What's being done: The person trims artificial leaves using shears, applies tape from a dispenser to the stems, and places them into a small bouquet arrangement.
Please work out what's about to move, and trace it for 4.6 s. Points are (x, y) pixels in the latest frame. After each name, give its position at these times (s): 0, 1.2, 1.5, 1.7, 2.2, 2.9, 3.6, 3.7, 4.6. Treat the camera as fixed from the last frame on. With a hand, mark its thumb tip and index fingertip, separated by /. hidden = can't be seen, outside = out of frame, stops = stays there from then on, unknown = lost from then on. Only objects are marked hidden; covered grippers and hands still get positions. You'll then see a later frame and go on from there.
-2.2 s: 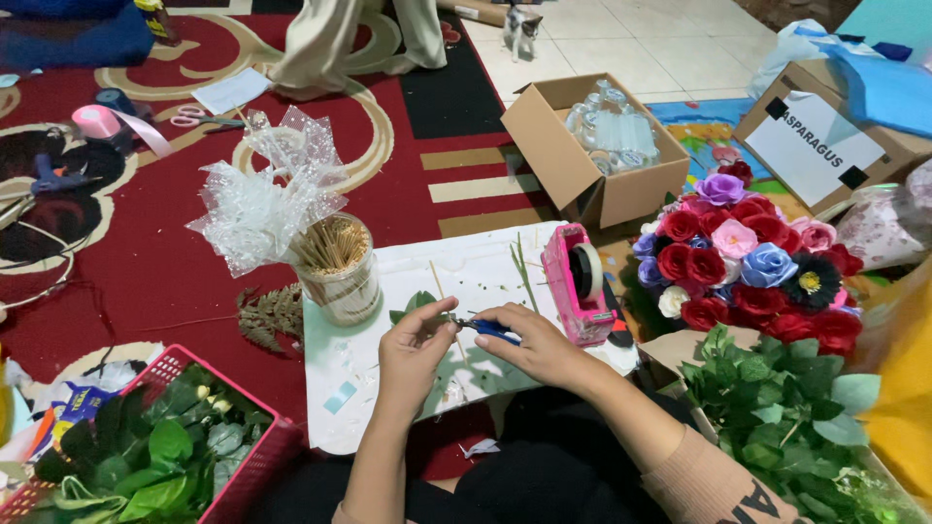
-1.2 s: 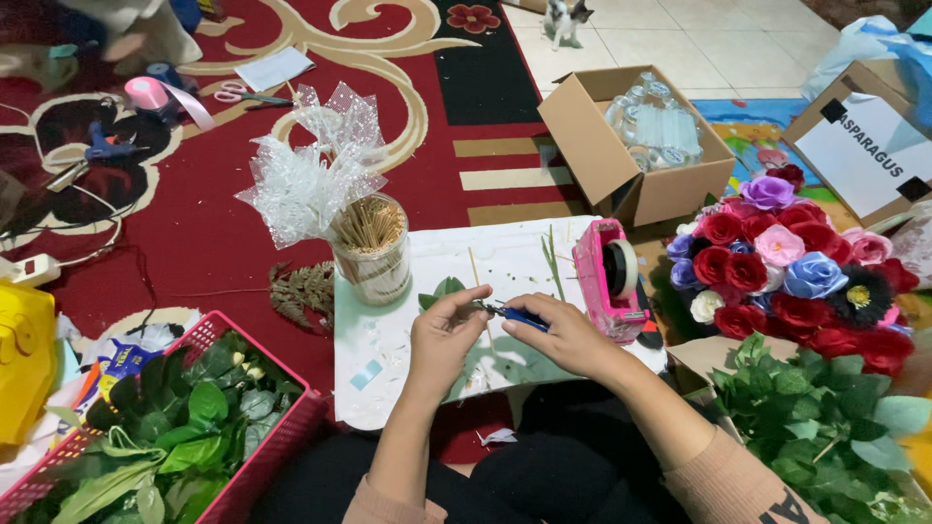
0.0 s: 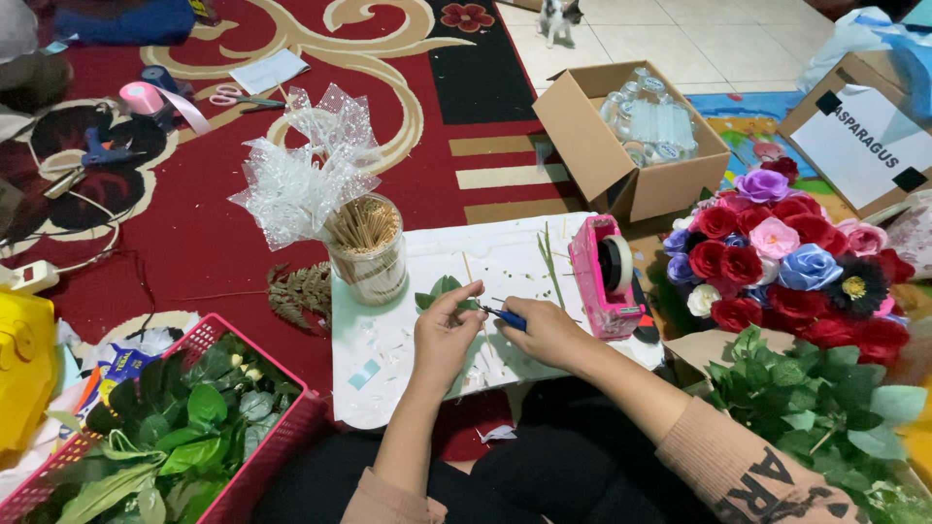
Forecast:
blue-handled shears: (508, 317) (536, 289) (550, 280) (517, 304) (505, 304) (522, 295) (518, 295) (519, 295) (552, 272)
wooden skewer: (473, 294) (495, 342) (500, 353) (492, 347) (489, 342) (485, 336) stops
left hand: (480, 318)/(478, 281) (515, 344)/(529, 320) (496, 332)/(499, 298) (485, 323)/(488, 296) (478, 320)/(485, 301) (360, 220)/(366, 223) (369, 222)/(366, 221) (367, 214)/(363, 214) (427, 295)/(410, 286)
right hand: (503, 332)/(505, 324) (509, 303)/(516, 305) (521, 298)/(528, 290) (497, 323)/(503, 305) (490, 316)/(494, 301) (499, 312)/(503, 310) (498, 312)/(500, 311) (498, 312)/(500, 310) (521, 279)/(515, 264)

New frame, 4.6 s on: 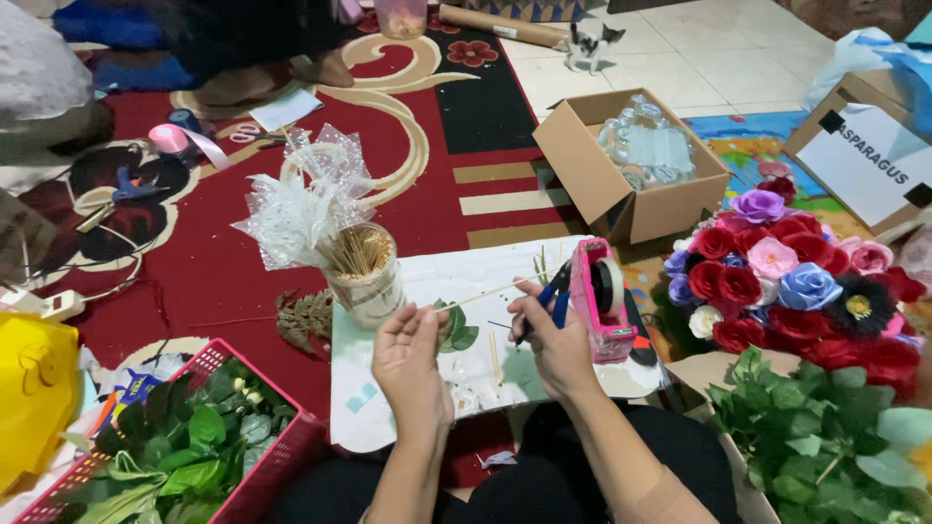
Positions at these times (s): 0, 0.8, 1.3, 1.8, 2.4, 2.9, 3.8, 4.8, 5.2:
blue-handled shears: (553, 291) (532, 299) (524, 345) (522, 347) (519, 352) (531, 340) (529, 314) (517, 324) (519, 327)
wooden skewer: (478, 295) (498, 329) (480, 322) (483, 325) (484, 332) (489, 343) (514, 339) (488, 364) (488, 364)
left hand: (430, 316)/(414, 307) (495, 351)/(500, 337) (489, 345)/(478, 308) (489, 350)/(483, 312) (491, 354)/(488, 310) (484, 351)/(484, 311) (495, 370)/(509, 344) (373, 252)/(376, 260) (372, 247)/(374, 254)
right hand: (523, 299)/(517, 284) (499, 309)/(504, 309) (505, 372)/(501, 340) (502, 371)/(499, 345) (510, 367)/(511, 360) (510, 354)/(518, 349) (510, 328)/(513, 327) (496, 341)/(509, 344) (496, 341)/(508, 349)

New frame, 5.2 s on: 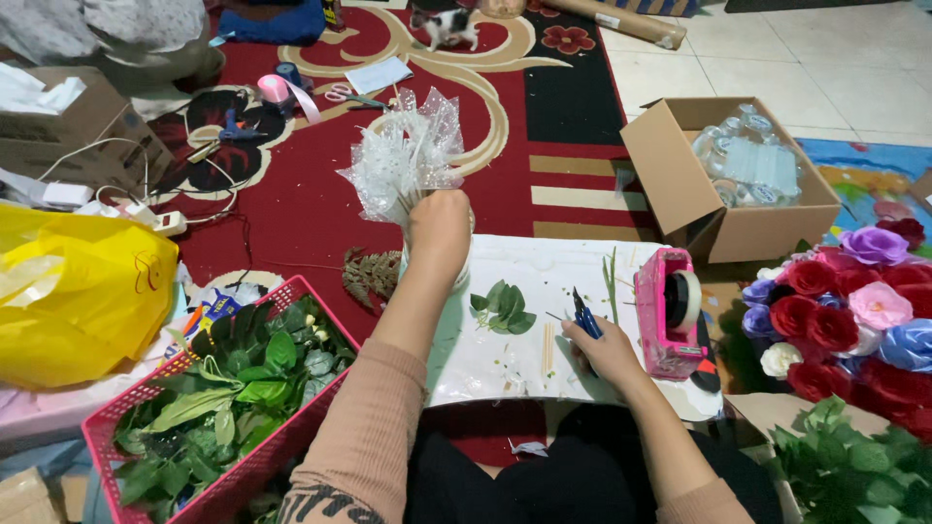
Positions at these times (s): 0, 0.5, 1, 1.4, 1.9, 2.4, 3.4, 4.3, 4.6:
blue-handled shears: (585, 319) (583, 319) (582, 320) (582, 319) (630, 303) (675, 288) (592, 349) (582, 354) (581, 357)
thin dark green wire stem: (555, 316) (555, 316) (557, 316) (558, 317) (568, 321) (600, 331) (581, 318) (568, 318) (568, 318)
wooden skewer: hidden hidden hidden hidden (555, 265) (591, 321) (559, 315) (558, 327) (560, 328)
left hand: (457, 214)/(457, 221) (447, 216)/(451, 221) (460, 222)/(452, 220) (461, 213)/(455, 214) (500, 276)/(505, 267) (572, 334)/(567, 297) (562, 334)/(562, 300) (563, 346)/(566, 305) (561, 348)/(566, 309)
right hand: (560, 328)/(569, 339) (561, 330)/(567, 340) (558, 329)/(566, 342) (559, 330)/(567, 341) (605, 308)/(597, 287) (630, 289)/(636, 296) (575, 365)/(570, 336) (569, 364)/(576, 360) (565, 364)/(576, 362)

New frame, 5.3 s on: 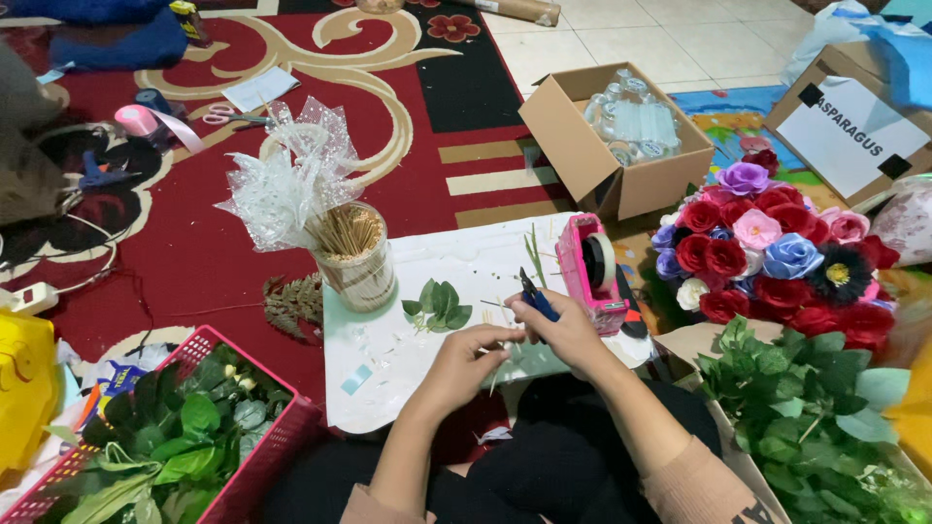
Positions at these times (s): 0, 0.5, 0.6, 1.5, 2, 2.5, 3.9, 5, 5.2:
blue-handled shears: (536, 298) (540, 291) (551, 282) (516, 301) (512, 302) (521, 269) (498, 277) stops
wooden skewer: (501, 361) (501, 365) (494, 350) (486, 338) stops
left hand: (508, 352)/(522, 328) (509, 355)/(527, 327) (497, 342)/(504, 305) (483, 317)/(483, 294) (484, 316)/(483, 292) (486, 313)/(487, 301) (444, 292)/(447, 291) (380, 277)/(382, 271) (383, 276)/(386, 269)
right hand: (515, 304)/(516, 307) (516, 304)/(519, 303) (523, 293)/(527, 293) (493, 324)/(496, 308) (493, 321)/(493, 306) (500, 272)/(501, 261) (535, 288)/(525, 285) (538, 290)/(529, 281) (525, 283)/(517, 276)

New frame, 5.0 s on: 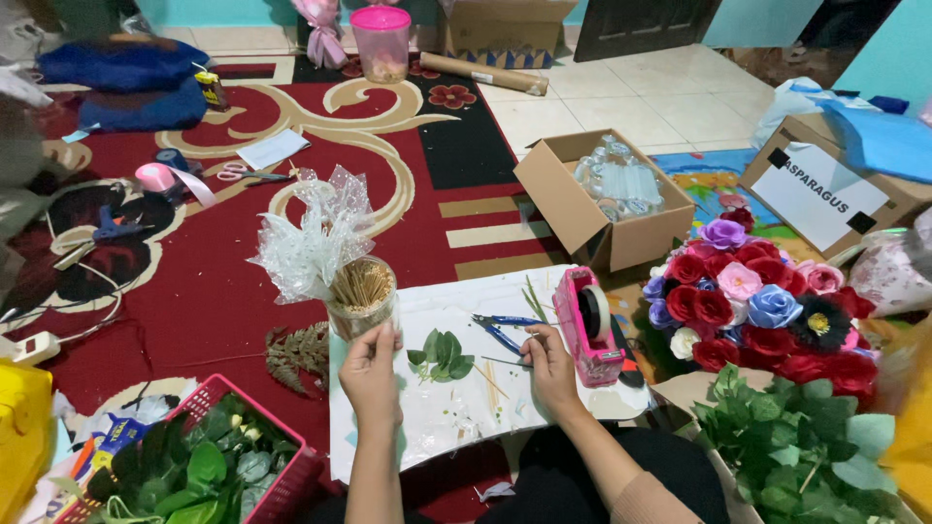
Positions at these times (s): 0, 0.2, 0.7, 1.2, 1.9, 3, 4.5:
green artificial leaf sprig: (443, 357) (443, 357) (443, 357) (438, 354) (454, 338) (446, 339) (476, 342)
left hand: (387, 327)/(389, 321) (391, 326)/(393, 319) (367, 325)/(371, 316) (431, 369)/(432, 373) (445, 346)/(458, 359) (464, 345)/(460, 350) (495, 365)/(491, 367)
right hand: (536, 339)/(527, 330) (524, 331)/(516, 325) (416, 290)/(409, 280) (458, 384)/(452, 362) (488, 344)/(479, 341) (475, 370)/(473, 360) (491, 377)/(498, 354)

